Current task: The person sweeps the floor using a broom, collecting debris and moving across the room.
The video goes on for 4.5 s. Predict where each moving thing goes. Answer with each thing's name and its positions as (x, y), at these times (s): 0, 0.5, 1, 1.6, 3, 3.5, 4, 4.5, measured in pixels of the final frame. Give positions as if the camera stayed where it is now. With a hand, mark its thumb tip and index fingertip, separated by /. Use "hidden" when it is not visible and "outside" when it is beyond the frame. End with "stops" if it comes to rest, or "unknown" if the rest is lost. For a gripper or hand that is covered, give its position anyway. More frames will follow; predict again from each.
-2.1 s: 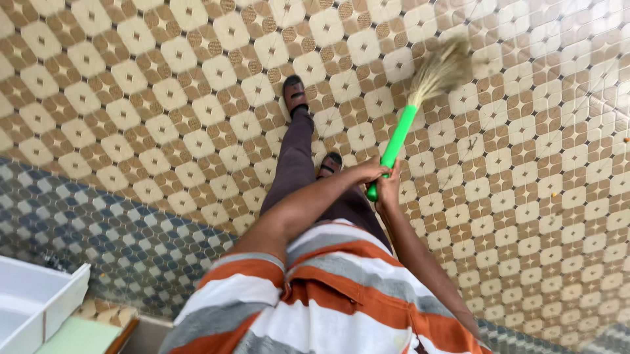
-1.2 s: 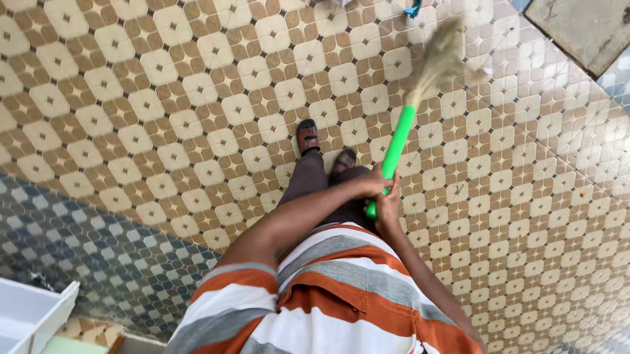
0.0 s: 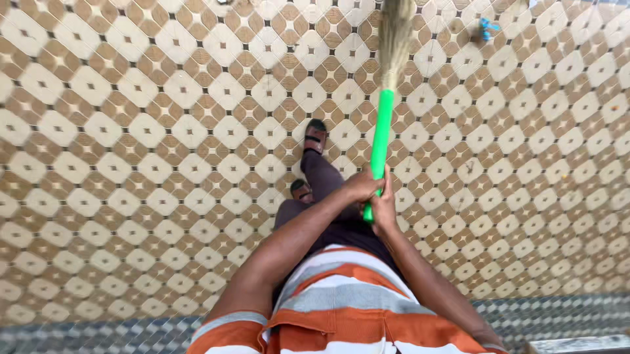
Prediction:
grass broom with green handle: (387, 96) (269, 117) (289, 77) (199, 48) (23, 16) outside outside outside
left hand: (384, 181)/(376, 166) (316, 181)/(313, 182) (315, 180)/(311, 167) (242, 108)/(245, 109) (113, 62)/(124, 71) (207, 37)/(202, 33) (214, 53)/(209, 48) (218, 73)/(209, 78)
right hand: (370, 189)/(390, 159) (306, 203)/(307, 173) (288, 199)/(306, 160) (235, 126)/(242, 107) (92, 77)/(100, 54) (174, 27)/(191, 20) (169, 59)/(205, 28) (193, 80)/(207, 58)

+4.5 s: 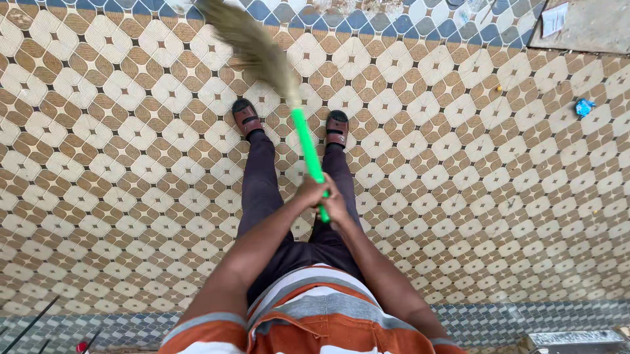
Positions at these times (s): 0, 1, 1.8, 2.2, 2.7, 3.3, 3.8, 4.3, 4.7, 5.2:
grass broom with green handle: (296, 108) (440, 89) (225, 63) (370, 25) (430, 45) (232, 67) (407, 49) (441, 46) (164, 14) outside
long white box: outside outside outside outside (518, 18) stops
left hand: (329, 182)/(315, 178) (405, 213)/(404, 199) (266, 133)/(254, 135) (346, 105)/(338, 94) (383, 166)/(370, 136) (275, 156)/(264, 150) (382, 136)/(365, 119) (401, 155)/(388, 125) (266, 101)/(263, 95) (230, 84)/(219, 85)
right hand: (318, 201)/(325, 175) (382, 222)/(408, 194) (251, 151)/(255, 136) (342, 90)/(332, 79) (370, 151)/(387, 143) (270, 179)/(271, 142) (366, 143)/(386, 131) (374, 156)/(418, 127) (258, 136)/(259, 91) (214, 98)/(223, 81)

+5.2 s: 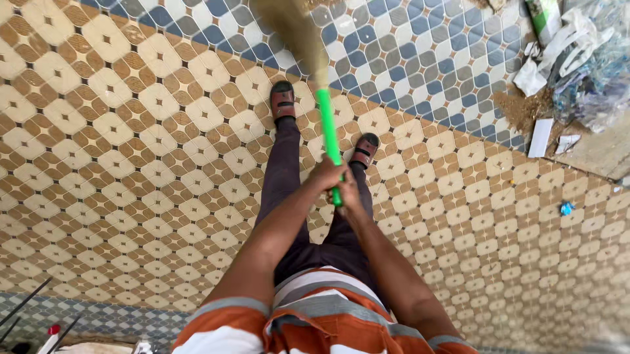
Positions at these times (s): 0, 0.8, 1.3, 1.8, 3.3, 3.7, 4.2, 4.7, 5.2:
grass broom with green handle: (322, 90) (484, 126) (219, 39) outside outside outside outside outside outside
left hand: (343, 167)/(328, 160) (440, 230)/(427, 196) (284, 150)/(282, 140) (287, 66)/(278, 60) outside outside (483, 42)/(468, 35) (417, 44)/(403, 53) (396, 28)/(399, 33)
right hand: (333, 180)/(339, 164) (413, 229)/(440, 210) (271, 174)/(279, 131) (266, 78)/(274, 62) outside outside outside/(515, 17) (425, 10)/(448, 24) outside

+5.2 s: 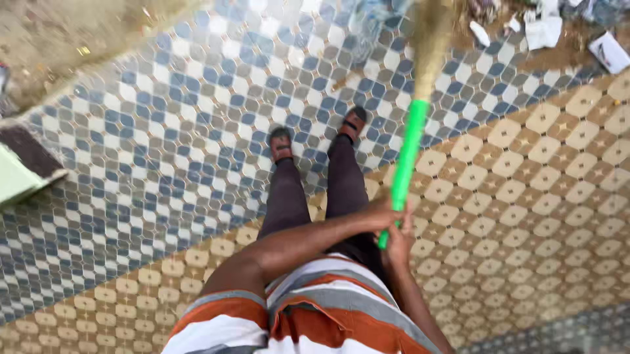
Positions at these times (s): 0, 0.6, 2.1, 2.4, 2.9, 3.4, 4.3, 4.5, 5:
grass broom with green handle: (419, 104) (404, 151) (581, 73) (502, 109) (322, 111) (382, 69) outside (455, 12) outside
left hand: (402, 213)/(404, 205) (378, 239)/(378, 238) (495, 170)/(486, 160) (402, 176)/(384, 169) (270, 102)/(263, 102) (291, 56)/(296, 66) outside outside outside
right hand: (383, 209)/(401, 189) (359, 259)/(385, 235) (493, 178)/(526, 159) (412, 159)/(437, 161) (279, 65)/(285, 71) (304, 32)/(309, 40) outside outside outside

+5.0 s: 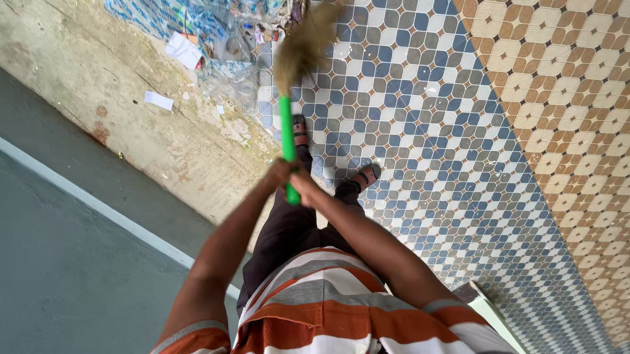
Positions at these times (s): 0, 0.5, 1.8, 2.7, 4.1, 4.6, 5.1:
grass broom with green handle: (285, 98) (269, 52) (395, 43) (414, 34) outside outside outside
left hand: (297, 165)/(299, 169) (308, 137)/(308, 126) (400, 125)/(395, 128) (414, 100)/(408, 109) outside outside outside
right hand: (285, 170)/(286, 168) (300, 152)/(300, 117) (380, 123)/(380, 112) (393, 103)/(392, 95) outside outside outside

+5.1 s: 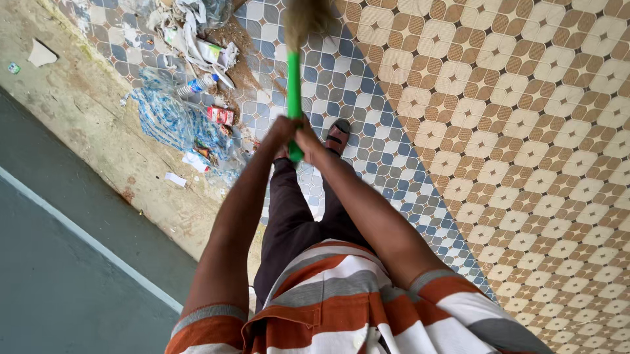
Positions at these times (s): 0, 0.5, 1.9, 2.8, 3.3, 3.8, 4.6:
grass broom with green handle: (293, 59) (388, 91) outside outside outside outside outside
left hand: (301, 121)/(296, 129) (390, 179)/(371, 175) outside outside outside outside outside
right hand: (292, 126)/(296, 115) (372, 194)/(385, 167) outside outside outside outside outside

